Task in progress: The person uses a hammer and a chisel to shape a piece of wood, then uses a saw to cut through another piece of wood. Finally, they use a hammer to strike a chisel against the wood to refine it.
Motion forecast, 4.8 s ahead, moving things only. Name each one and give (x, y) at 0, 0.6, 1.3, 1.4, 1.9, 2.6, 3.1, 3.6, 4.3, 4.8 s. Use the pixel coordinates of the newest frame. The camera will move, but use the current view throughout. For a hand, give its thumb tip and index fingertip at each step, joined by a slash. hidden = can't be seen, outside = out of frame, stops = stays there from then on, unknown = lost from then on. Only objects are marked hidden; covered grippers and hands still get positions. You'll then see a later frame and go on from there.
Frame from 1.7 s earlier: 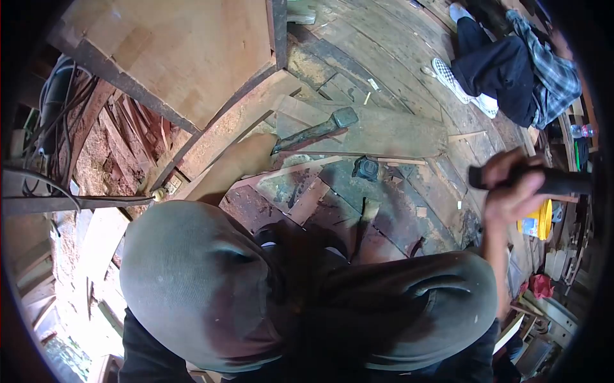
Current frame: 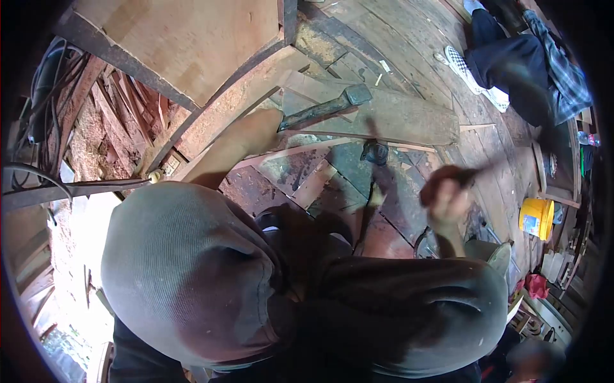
black claw hammer: (494, 163) (583, 168) (575, 145) (580, 169) (420, 109) (394, 124) (587, 210) (558, 149) (384, 128) (402, 133)
metal hatchet used as a chisel: (321, 111) (319, 110) (317, 111) (317, 111) (317, 111) (319, 109) (317, 110) (315, 105) (306, 108) (293, 121)
left hand: (277, 136)/(275, 130) (270, 133)/(275, 126) (267, 135)/(272, 129) (266, 134)/(271, 130) (269, 133)/(270, 127) (268, 132)/(272, 126) (267, 132)/(270, 128) (266, 130)/(266, 122) (263, 131)/(262, 128) (262, 145)/(271, 141)

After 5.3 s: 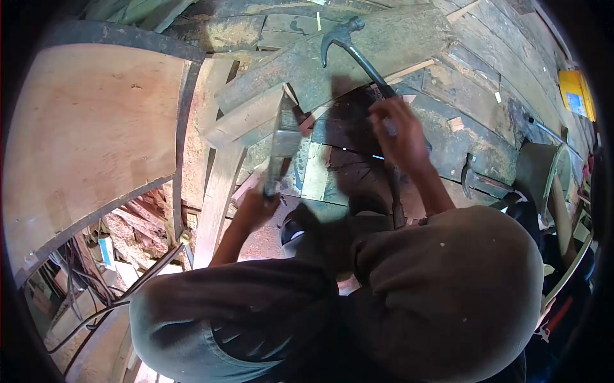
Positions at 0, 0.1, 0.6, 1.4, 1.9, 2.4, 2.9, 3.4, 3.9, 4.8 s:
black claw hammer: (372, 75) (372, 75) (372, 75) (367, 62) (410, 58) hidden outside (298, 94) (545, 47) (409, 74)
metal hatchet used as a chisel: (280, 158) (294, 154) (304, 176) (266, 144) (266, 137) (270, 133) (272, 130) (269, 139) (276, 125) (270, 126)
short flat piece of wood: (249, 117) (251, 124) (336, 155) (304, 123) stops
left hand: (276, 193)/(271, 179) (288, 201)/(284, 184) (293, 218)/(297, 209) (256, 188)/(240, 151) (262, 177)/(250, 166) (266, 176)/(259, 172) (269, 175)/(261, 171) (267, 181)/(263, 178) (271, 176)/(267, 175) (269, 183)/(272, 176)
right hand: (376, 117)/(376, 106) (348, 145)/(347, 133) (363, 165)/(362, 155) (410, 119)/(413, 95) (425, 140)/(436, 153) unknown

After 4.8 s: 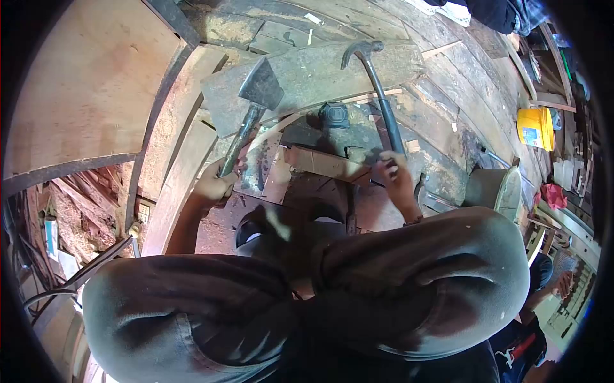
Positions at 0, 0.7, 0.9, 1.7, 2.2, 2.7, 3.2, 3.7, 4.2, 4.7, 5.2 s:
metal hatchet used as a chisel: (249, 120) (191, 118) (168, 115) (194, 115) (199, 119) (223, 114) (233, 113) (230, 116) (220, 131) (202, 164) (228, 195)
short flat piece of wood: (327, 165) (264, 116) (252, 102) (252, 96) (252, 96) (252, 96) (252, 96) (252, 96) (252, 96) (252, 96) (240, 101)
left hand: (237, 175)/(241, 169) (159, 186)/(143, 145) (145, 184)/(123, 143) (168, 159)/(148, 133) (201, 170)/(197, 150) (203, 171)/(191, 141) (200, 167)/(188, 132) (197, 172)/(191, 138) (208, 179)/(199, 154) (187, 206)/(182, 184) (211, 233)/(204, 209)
right hand: (383, 163)/(387, 155) (307, 104)/(303, 105) (304, 99)/(299, 94) (305, 121)/(305, 105) (318, 114)/(315, 98) (387, 101)/(394, 90) (384, 105)/(389, 98) (382, 113)/(383, 106) (382, 112)/(377, 116) (376, 112)/(375, 114) (280, 119)/(278, 102)

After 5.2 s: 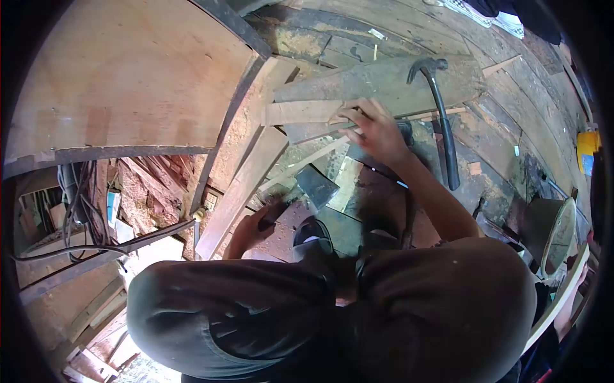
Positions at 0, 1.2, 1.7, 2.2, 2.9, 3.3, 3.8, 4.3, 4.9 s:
short flat piece of wood: (304, 112) hidden hidden hidden (292, 92) (318, 109) (310, 92) (305, 72) (310, 78)
hand saw with red handle: hidden hidden hidden hidden hidden (547, 65) (378, 100) (354, 102) (361, 116)
left hand: (271, 229)/(269, 206) (174, 183)/(166, 162) unknown
right hand: (345, 131)/(343, 115) (437, 60)/(438, 27) unknown

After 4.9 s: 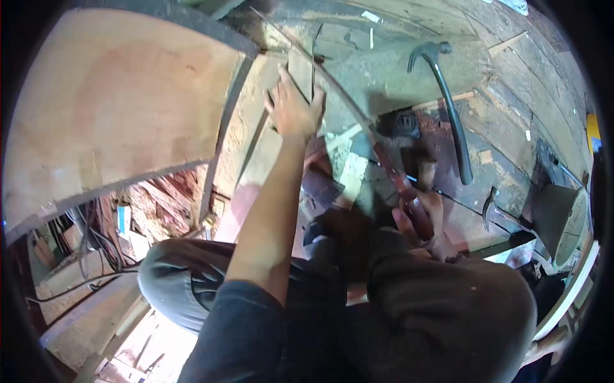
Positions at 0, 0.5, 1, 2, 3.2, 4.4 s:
hand saw with red handle: (360, 117) (369, 123) (359, 113) (375, 117) (383, 114) (370, 110)
left hand: (320, 89)/(278, 68) (318, 93)/(290, 67) (317, 86)/(285, 65) (316, 88)/(286, 64) (319, 89)/(286, 61) (321, 85)/(285, 57)
right hand: (396, 212)/(396, 188) (416, 208)/(414, 199) (387, 180)/(390, 182) (427, 206)/(423, 204) (419, 242)/(419, 243) (413, 196)/(415, 186)

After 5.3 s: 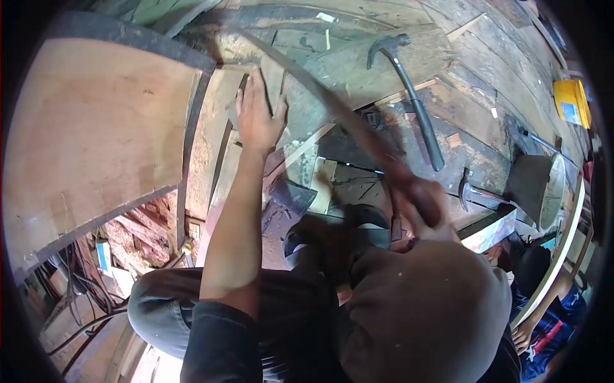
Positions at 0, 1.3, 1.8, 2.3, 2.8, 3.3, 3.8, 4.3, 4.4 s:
short flat piece of wood: (272, 84) (261, 106) (242, 142) (250, 122) (238, 144) (237, 145) (233, 149) (234, 157) (231, 157)
hand saw with red handle: (345, 117) (311, 98) (239, 74) hidden hidden hidden hidden hidden hidden
left hand: (283, 97)/(254, 66) (291, 118)/(277, 96) (268, 147)/(242, 132) (274, 134)/(248, 119) (268, 153)/(235, 134) (257, 158)/(239, 138) (249, 161)/(239, 144) (245, 155)/(227, 140) (242, 159)/(225, 145)
right hand: (398, 198)/(392, 182) (360, 199)/(354, 189) (373, 162)/(363, 148) (338, 148)/(324, 135) (334, 139)/(319, 124) (285, 162)/(273, 145) (259, 176)/(247, 157) (267, 160)/(257, 144) (273, 140)/(267, 125)

